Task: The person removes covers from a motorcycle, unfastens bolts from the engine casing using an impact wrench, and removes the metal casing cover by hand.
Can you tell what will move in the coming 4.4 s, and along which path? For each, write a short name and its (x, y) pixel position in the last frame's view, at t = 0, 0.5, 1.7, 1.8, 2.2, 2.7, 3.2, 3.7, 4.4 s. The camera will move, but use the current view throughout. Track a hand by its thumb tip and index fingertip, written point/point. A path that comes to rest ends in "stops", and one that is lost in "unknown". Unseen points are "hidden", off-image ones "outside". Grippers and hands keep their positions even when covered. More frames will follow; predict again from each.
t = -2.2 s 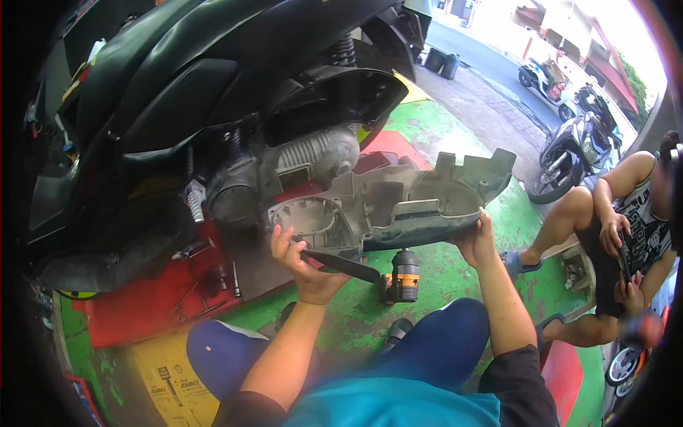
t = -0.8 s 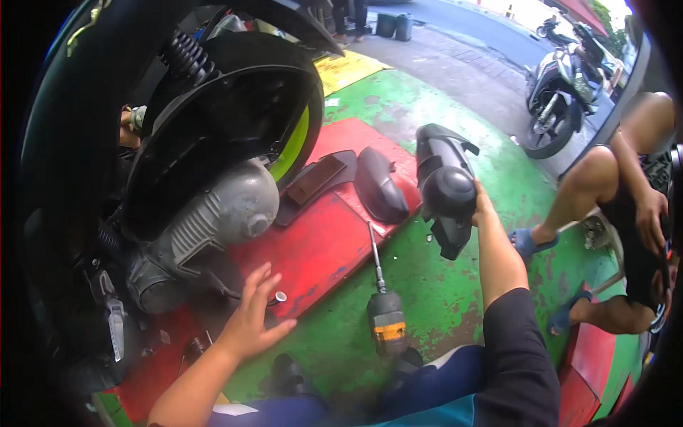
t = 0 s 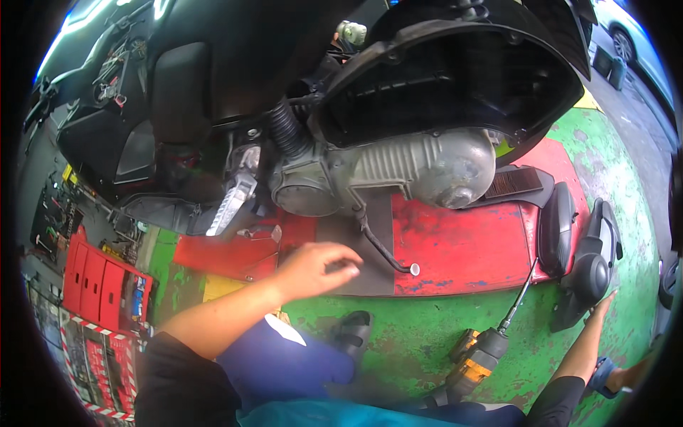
black plastic transmission cover: (590, 265) (592, 267) (583, 282) stops
round dark foam filter: (301, 200) (301, 200) (325, 224) (350, 235) (485, 288) (534, 264) (562, 247) (580, 234) (561, 212)
left hand: (356, 272)/(359, 262) (328, 207)/(321, 184) (330, 219)/(323, 214) (343, 239)/(338, 231) (470, 312)/(481, 278) (600, 383)/(617, 353) (536, 358)/(538, 333) (413, 383)/(427, 362) (358, 305)/(364, 284)
right hand: (617, 287)/(605, 299) (625, 247)/(624, 244) (214, 325)/(221, 318) (264, 309)/(266, 295) (499, 305)/(507, 287) (593, 282)/(599, 274) (540, 257)/(543, 254) (593, 245)/(593, 248) (571, 214)/(572, 220)

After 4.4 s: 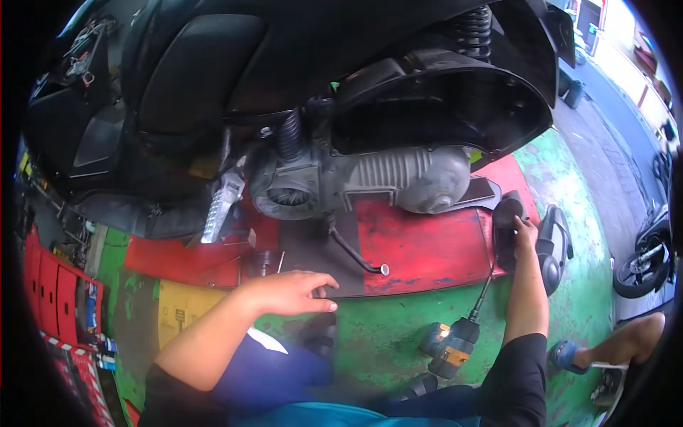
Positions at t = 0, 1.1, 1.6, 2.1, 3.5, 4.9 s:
round dark foam filter: (508, 213) (496, 226) stops
thin gasket loop: hidden hidden hidden (301, 185) (160, 228) (152, 231)
left hand: (335, 308)/(335, 286) (316, 152)/(327, 166) (324, 161)/(336, 178) (319, 180)/(316, 179) (156, 212)/(161, 214) (181, 212)/(192, 224)
right hand: (517, 216)/(517, 220) (437, 280)/(435, 286) (409, 266)/(415, 263) (353, 174)/(359, 166) (311, 262)/(318, 250) (330, 168)/(318, 184)

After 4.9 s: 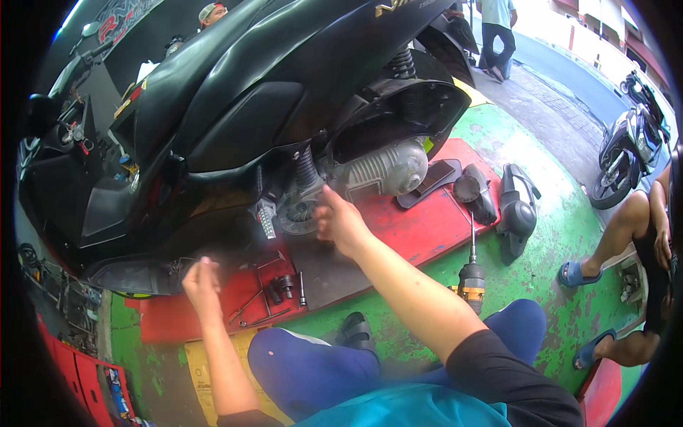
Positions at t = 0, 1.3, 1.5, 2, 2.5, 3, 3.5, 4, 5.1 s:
black and yellow impact wrench: (472, 288) (472, 288) (472, 288) (472, 288) (472, 288) (472, 288) (472, 288) (470, 293) (490, 284)
left hand: (206, 259)/(217, 268) (367, 160)/(344, 132) (368, 155)/(343, 128) (362, 133)/(343, 116) (348, 220)/(343, 193) (345, 224)/(340, 200) (401, 256)/(398, 249) (455, 232)/(456, 242) (261, 315)/(264, 310)
right hand: (328, 189)/(322, 204) (384, 109)/(389, 93) (381, 107)/(384, 87) (374, 96)/(382, 78) (372, 101)/(377, 96) (398, 110)/(400, 91) (476, 283)/(484, 281) (463, 316)/(464, 299) (481, 297)/(483, 290)

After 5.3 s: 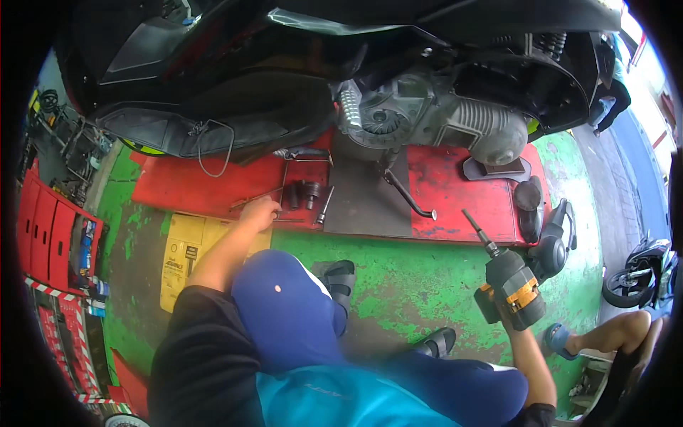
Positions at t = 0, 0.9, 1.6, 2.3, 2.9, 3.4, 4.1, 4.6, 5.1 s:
black and yellow impact wrench: (516, 290) (442, 228) (423, 208) (427, 205) (420, 207) (434, 229) (459, 189) (426, 170) (413, 160)
black air filter housing: (521, 88) (521, 88) (521, 88) (521, 88) (521, 88) (521, 88) (521, 88) (463, 48) (461, 42)
left hand: (277, 217)/(281, 213) (337, 201)/(338, 197) (413, 141)/(420, 155) (406, 137)/(420, 152) (396, 136)/(412, 151) (412, 148)/(424, 160) (425, 59)/(403, 73) (429, 26)/(398, 19) (437, 0)/outside
right hand: (492, 281)/(496, 273) (457, 238)/(445, 222) (425, 222)/(437, 200) (388, 215)/(398, 199) (393, 218)/(400, 203) (406, 228)/(409, 219) (415, 195)/(429, 174) (407, 187)/(423, 171) (404, 182)/(423, 163)

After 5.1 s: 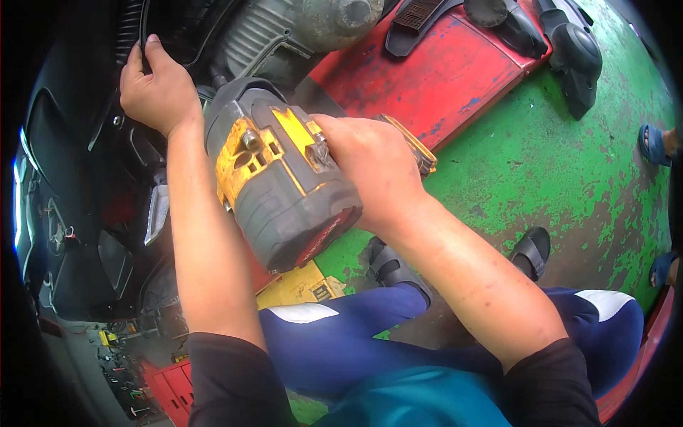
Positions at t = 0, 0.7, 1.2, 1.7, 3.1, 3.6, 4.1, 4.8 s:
black and yellow impact wrench: (272, 169) (252, 181) (257, 179) (291, 196) (381, 134) (356, 91) (356, 84) (361, 96)
black air filter housing: (192, 27) (187, 21) (187, 18) (203, 0) (206, 8) (204, 7) (200, 10) outside
left hand: (154, 34)/(144, 40) (153, 32)/(144, 38) (153, 36)/(145, 42) (154, 43)/(148, 46) (163, 47)/(161, 49) (159, 48)/(154, 51) (154, 47)/(146, 53) (158, 58)/(152, 63)
right hand: (312, 174)/(314, 134) (312, 137)/(307, 111) (297, 192)/(305, 156) (332, 180)/(324, 126) (376, 147)/(371, 113) (350, 125)/(349, 96) (380, 97)/(383, 61) (355, 136)/(358, 106)

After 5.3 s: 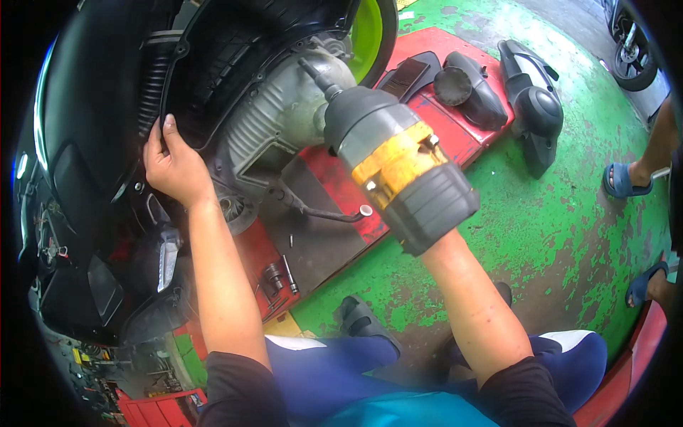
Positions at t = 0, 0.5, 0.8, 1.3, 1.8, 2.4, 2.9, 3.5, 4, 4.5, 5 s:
black and yellow impact wrench: (397, 165) (401, 128) (421, 106) (400, 115) (395, 133) (387, 169) (372, 163) (368, 159) (387, 162) (361, 195) (334, 191)
black air filter housing: (235, 53) (234, 56) (238, 52) (246, 47) (271, 17) stops
right hand: (380, 182)/(380, 172) (376, 159)/(379, 128) (375, 142)/(385, 111) (363, 148)/(371, 119) (363, 165)/(374, 129) (372, 190)/(383, 163) (357, 184)/(368, 160) (349, 186)/(360, 160) (371, 184)/(384, 153) (339, 219)/(353, 191) (318, 216)/(330, 193)

